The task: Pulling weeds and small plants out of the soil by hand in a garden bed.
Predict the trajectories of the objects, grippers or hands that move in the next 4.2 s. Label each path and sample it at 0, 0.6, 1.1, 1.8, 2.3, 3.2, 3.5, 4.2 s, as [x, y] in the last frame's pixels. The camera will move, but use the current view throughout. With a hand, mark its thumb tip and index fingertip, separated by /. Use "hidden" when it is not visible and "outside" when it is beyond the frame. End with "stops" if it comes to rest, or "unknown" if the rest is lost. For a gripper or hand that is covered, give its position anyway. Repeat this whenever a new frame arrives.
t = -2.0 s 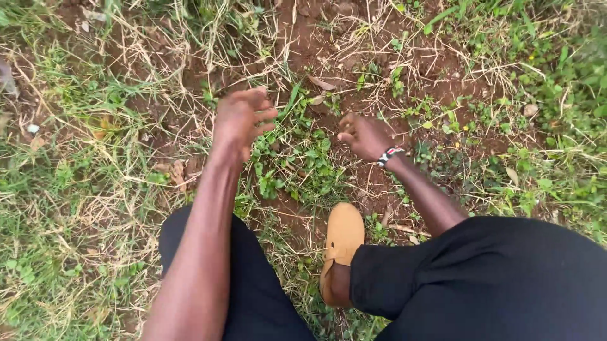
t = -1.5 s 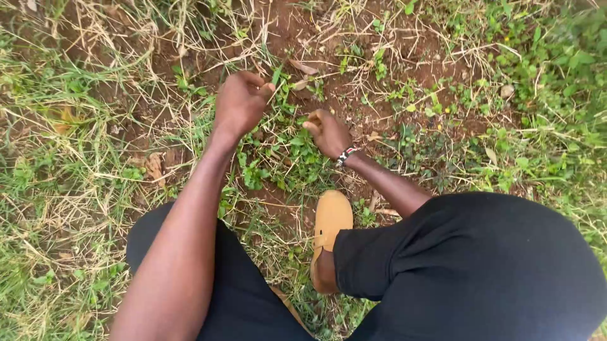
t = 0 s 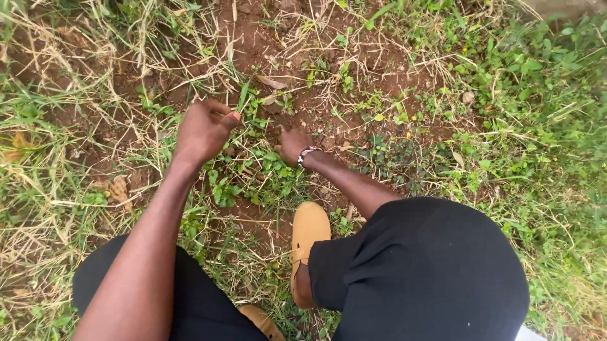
bunch of leafy weeds with a dry stalk: hidden hidden hidden hidden [267, 110] [280, 119] [272, 115] [262, 111]
left hand: [238, 114]/[232, 117] [236, 114]/[226, 111] [243, 108]/[236, 108] [299, 114]/[292, 121] [277, 111]/[274, 114] [291, 122]/[279, 117] [281, 122]/[272, 121] [265, 117]/[257, 113]
right hand: [276, 148]/[289, 152] [280, 153]/[285, 154] [273, 158]/[286, 158] [327, 145]/[328, 133] [350, 146]/[354, 152] [334, 178]/[336, 179] [308, 183]/[313, 185] [301, 171]/[311, 180]

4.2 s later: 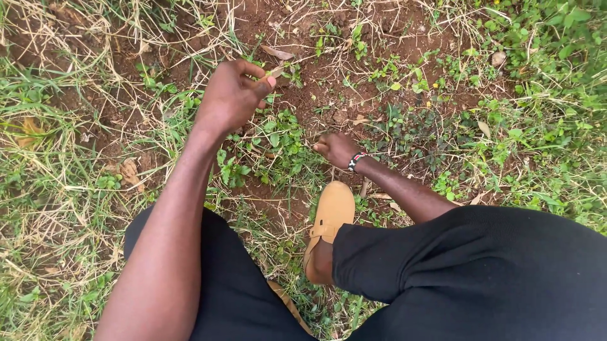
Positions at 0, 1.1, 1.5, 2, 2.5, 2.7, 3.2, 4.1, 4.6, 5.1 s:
bunch of leafy weeds with a dry stalk: [269, 76] [277, 80] [309, 115] [303, 115] [314, 123] [311, 121] [306, 110] [211, 66] [227, 68] [242, 76]
left hand: [273, 83]/[264, 79] [283, 92]/[275, 88] [305, 113]/[305, 118] [295, 107]/[299, 108] [310, 121]/[314, 111] [307, 127]/[317, 107] [303, 108]/[304, 110] [203, 73]/[211, 55] [219, 70]/[228, 57] [235, 75]/[243, 65]
right hand: [314, 143]/[325, 152] [298, 188]/[318, 186] [327, 128]/[323, 131] [311, 136]/[310, 142] [315, 127]/[310, 133] [312, 129]/[307, 136] [311, 123]/[307, 138] [302, 60]/[305, 54] [301, 75]/[297, 74] [291, 79]/[297, 87]

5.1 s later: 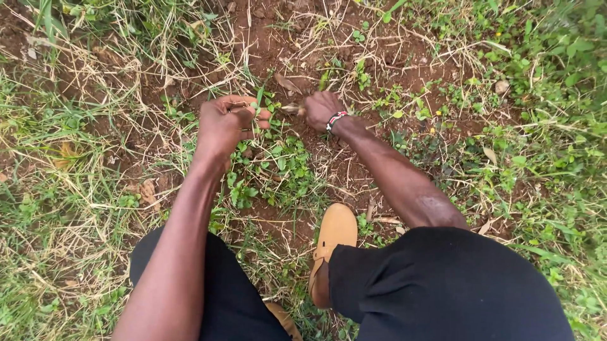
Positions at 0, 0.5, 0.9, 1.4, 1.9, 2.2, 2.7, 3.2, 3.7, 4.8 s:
bunch of leafy weeds with a dry stalk: [254, 110] [254, 101] [290, 120] [290, 122] [253, 109] [250, 108] [252, 106] [251, 112] [265, 105] [308, 126]
left hand: [248, 110]/[255, 100] [248, 103]/[256, 91] [277, 116]/[287, 117] [278, 119]/[291, 115] [245, 97]/[249, 99] [242, 96]/[243, 97] [245, 96]/[249, 97] [235, 96]/[241, 93] [260, 92]/[263, 92] [296, 134]/[312, 120]
right hand: [302, 109]/[308, 115] [294, 120]/[289, 126] [310, 115]/[304, 121] [304, 120]/[299, 117] [304, 180]/[315, 176] [310, 165]/[324, 171] [316, 175]/[325, 178] [302, 169]/[310, 164] [293, 202]/[314, 209] [308, 115]/[310, 108]

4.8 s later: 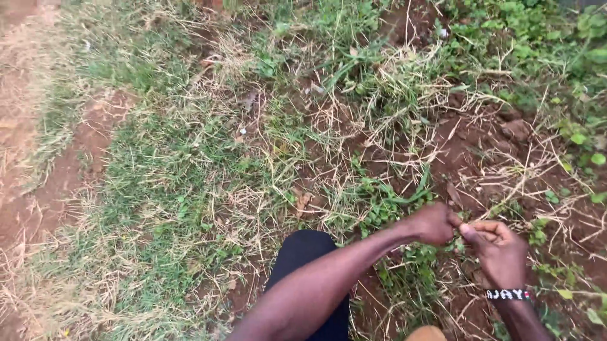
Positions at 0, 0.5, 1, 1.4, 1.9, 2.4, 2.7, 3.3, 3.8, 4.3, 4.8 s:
bunch of leafy weeds with a dry stalk: [459, 237] [375, 166] [352, 157] [361, 164] [375, 172] [370, 173] [374, 173] [422, 202] [435, 232] [413, 195] [407, 198]
left hand: [444, 236]/[465, 235] [368, 152]/[386, 157] [342, 152]/[358, 146] [353, 159]/[368, 154] [368, 168]/[384, 162] [363, 170]/[378, 163] [367, 170]/[382, 163] [417, 200]/[430, 202] [428, 229]/[440, 234] [392, 192]/[408, 191] [388, 195]/[402, 196]
right hand: [466, 228]/[470, 225] [405, 236]/[411, 222] [420, 234]/[422, 240] [446, 247]/[441, 252] [408, 233]/[404, 234] [415, 252]/[420, 261] [407, 253]/[418, 261] [453, 249]/[453, 250] [451, 232]/[455, 220] [436, 250]/[427, 241] [422, 237]/[421, 247]

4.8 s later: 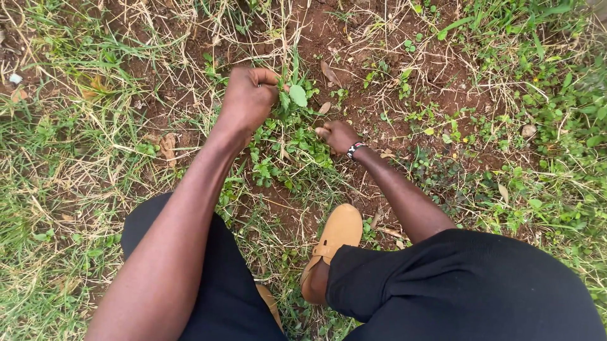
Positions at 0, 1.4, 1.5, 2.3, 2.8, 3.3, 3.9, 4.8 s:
bunch of leafy weeds with a dry stalk: [290, 96] [305, 94] [307, 93] [324, 103] [307, 99] [304, 98] [318, 105] [330, 114]
left hand: [269, 98]/[284, 95] [289, 96]/[301, 94] [288, 97]/[301, 96] [308, 99]/[321, 102] [292, 95]/[303, 95] [294, 94]/[305, 95] [304, 105]/[320, 101] [320, 111]/[331, 109]
right hand: [319, 130]/[320, 139] [324, 128]/[325, 127] [328, 131]/[336, 132] [316, 174]/[325, 186] [322, 167]/[322, 165] [318, 156]/[314, 164] [367, 145]/[367, 135] [429, 146]/[424, 142]

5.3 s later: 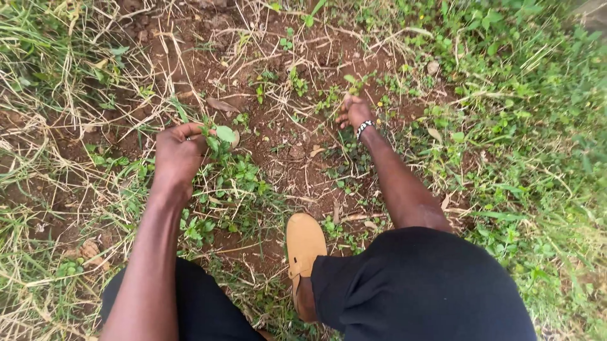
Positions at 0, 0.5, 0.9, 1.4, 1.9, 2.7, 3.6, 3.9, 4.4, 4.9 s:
bunch of leafy weeds with a dry stalk: [217, 137] [228, 137] [254, 121] [291, 135] [273, 126] [237, 133] [311, 140] [309, 142] [343, 178] [335, 183]
small yellow-green weed sprig: [354, 87] [340, 99] [370, 84] [338, 126] hidden hidden [339, 179] [359, 178] [359, 175] hidden
left hand: [206, 141]/[216, 132] [214, 139]/[227, 134] [243, 122]/[254, 119] [280, 134]/[294, 131] [255, 129]/[267, 127] [223, 137]/[231, 133] [293, 130]/[305, 135] [295, 135]/[305, 139] [335, 168]/[348, 176] [325, 178]/[330, 187]
right hand: [347, 106]/[340, 102] [344, 117]/[343, 116] [369, 104]/[376, 117] [341, 126]/[332, 113] [289, 186]/[278, 176] [276, 195]/[272, 190] [367, 146]/[357, 144] [376, 159]/[386, 130] [354, 171]/[365, 138] [343, 176]/[357, 146]

